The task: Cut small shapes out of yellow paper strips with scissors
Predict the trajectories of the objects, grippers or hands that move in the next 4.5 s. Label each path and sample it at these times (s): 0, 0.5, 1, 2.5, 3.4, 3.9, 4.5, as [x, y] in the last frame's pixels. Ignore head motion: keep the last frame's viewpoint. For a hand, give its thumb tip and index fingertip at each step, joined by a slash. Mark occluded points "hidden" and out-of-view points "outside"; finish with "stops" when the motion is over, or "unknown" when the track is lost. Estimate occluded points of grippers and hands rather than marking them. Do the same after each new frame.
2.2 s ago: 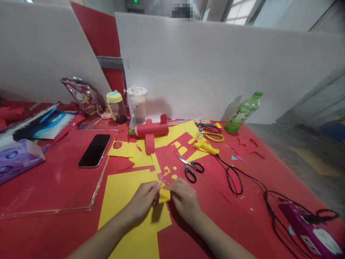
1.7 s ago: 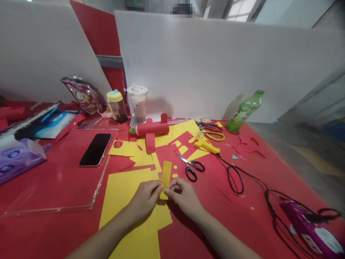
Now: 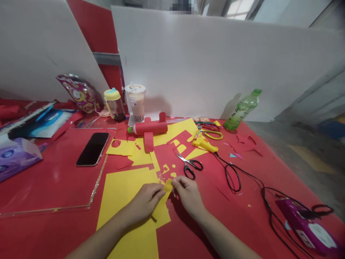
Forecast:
folded yellow paper strip: [163, 198] [164, 191] [168, 214] [157, 185] [159, 170] [158, 170] [152, 161]
left hand: [165, 190]/[160, 203] [165, 196]/[161, 197] [165, 191]/[163, 189] [155, 166]/[153, 172] [156, 164]/[152, 169] [157, 166]/[157, 166] [157, 165]/[155, 159]
right hand: [172, 179]/[174, 190] [174, 178]/[169, 182] [164, 193]/[173, 202] [154, 178]/[149, 176] [159, 169]/[160, 170] [162, 169]/[166, 174] [181, 158]/[182, 159]

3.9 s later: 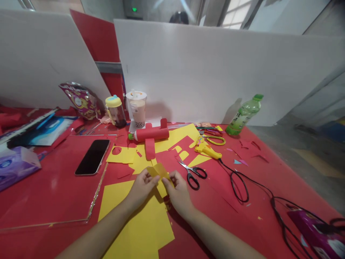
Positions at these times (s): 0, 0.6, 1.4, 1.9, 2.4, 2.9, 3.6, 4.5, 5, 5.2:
folded yellow paper strip: [160, 179] [154, 169] [153, 171] [155, 174] [154, 172] [155, 170] [155, 169] [155, 165] [158, 163] [158, 163]
left hand: [160, 175]/[159, 175] [159, 174]/[157, 167] [158, 173]/[158, 170] [160, 176]/[159, 173] [159, 175]/[158, 174] [161, 175]/[161, 174] [160, 170]/[157, 180] [164, 180]/[164, 174] [163, 176]/[161, 169] [163, 175]/[161, 172]
right hand: [164, 178]/[169, 183] [184, 166]/[185, 167] [175, 184]/[176, 185] [176, 184]/[174, 186] [175, 184]/[176, 187] [170, 179]/[171, 183] [164, 177]/[166, 178] [164, 175]/[166, 177] [164, 175]/[165, 180] [164, 175]/[166, 181]

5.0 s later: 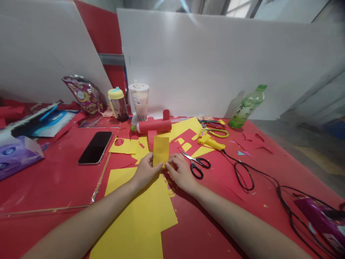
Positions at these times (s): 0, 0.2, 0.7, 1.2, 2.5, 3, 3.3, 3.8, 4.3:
folded yellow paper strip: [161, 151] [161, 151] [162, 151] [165, 150] [170, 151] stops
left hand: [167, 163]/[164, 157] [166, 163]/[164, 160] [166, 162]/[164, 158] [165, 163]/[164, 157] [165, 161]/[163, 164] [167, 162]/[163, 167] stops

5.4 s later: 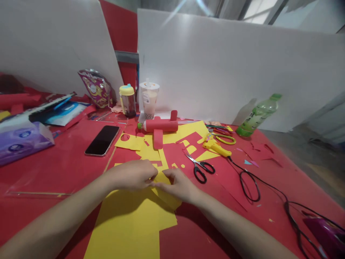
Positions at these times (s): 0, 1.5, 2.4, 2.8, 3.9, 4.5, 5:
folded yellow paper strip: [166, 191] [170, 185] [164, 168] [159, 171] [164, 157] [157, 152] [153, 146]
left hand: [151, 182]/[146, 185] [160, 168]/[155, 173] [166, 157]/[165, 158] [163, 152]/[161, 154] [161, 161]/[156, 158] [159, 160]/[160, 156] [158, 151]/[159, 150]
right hand: [155, 184]/[168, 187] [165, 167]/[162, 172] [167, 162]/[166, 173] [162, 168]/[169, 180] [169, 163]/[168, 168] [205, 173]/[200, 168] [202, 170]/[205, 168]

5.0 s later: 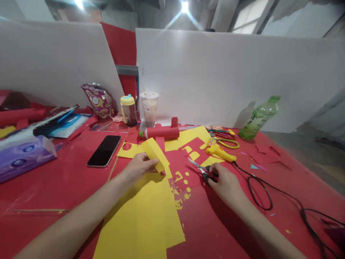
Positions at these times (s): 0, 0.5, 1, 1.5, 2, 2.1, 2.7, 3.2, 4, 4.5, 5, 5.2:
folded yellow paper strip: [156, 155] [154, 153] [160, 162] [162, 164] [165, 165] [165, 166] [165, 166] [164, 166] [164, 164] [162, 165] [167, 170] [168, 172]
black-handled scissors: [203, 170] [187, 193] [187, 195] [187, 194] [186, 196] stops
left hand: [161, 159]/[162, 158] [162, 157]/[160, 156] [168, 166]/[166, 163] [170, 167]/[166, 165] [172, 169]/[167, 164] [171, 168]/[167, 165] [171, 169]/[168, 165] [171, 169]/[167, 165] [170, 169]/[168, 165] [167, 166]/[167, 167] [172, 170]/[170, 169] [173, 172]/[171, 170]
right hand: [208, 178]/[210, 176] [194, 197]/[189, 203] [195, 198]/[191, 204] [194, 194]/[190, 205] [194, 196]/[189, 206] [195, 196]/[188, 205] [193, 197]/[187, 203] [192, 198]/[188, 203] [188, 200]/[191, 202] [187, 201]/[192, 202] [190, 199]/[189, 204] [191, 198]/[187, 203]

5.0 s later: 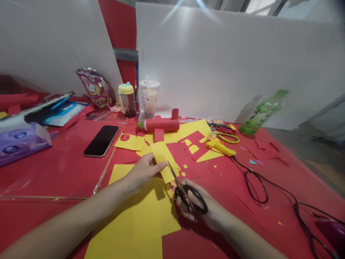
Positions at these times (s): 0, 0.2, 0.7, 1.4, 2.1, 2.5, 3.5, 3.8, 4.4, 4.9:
folded yellow paper strip: [165, 161] [166, 163] [167, 165] [167, 165] [167, 165] [166, 165] [170, 173] [171, 175] stops
right hand: [188, 190]/[186, 195] [189, 190]/[184, 195] [188, 192]/[181, 195] [187, 194]/[183, 195] [185, 195]/[186, 197] [184, 196]/[186, 197] [187, 194]/[185, 198] [188, 194]/[182, 197] [187, 193]/[182, 199] [187, 197]/[180, 198]

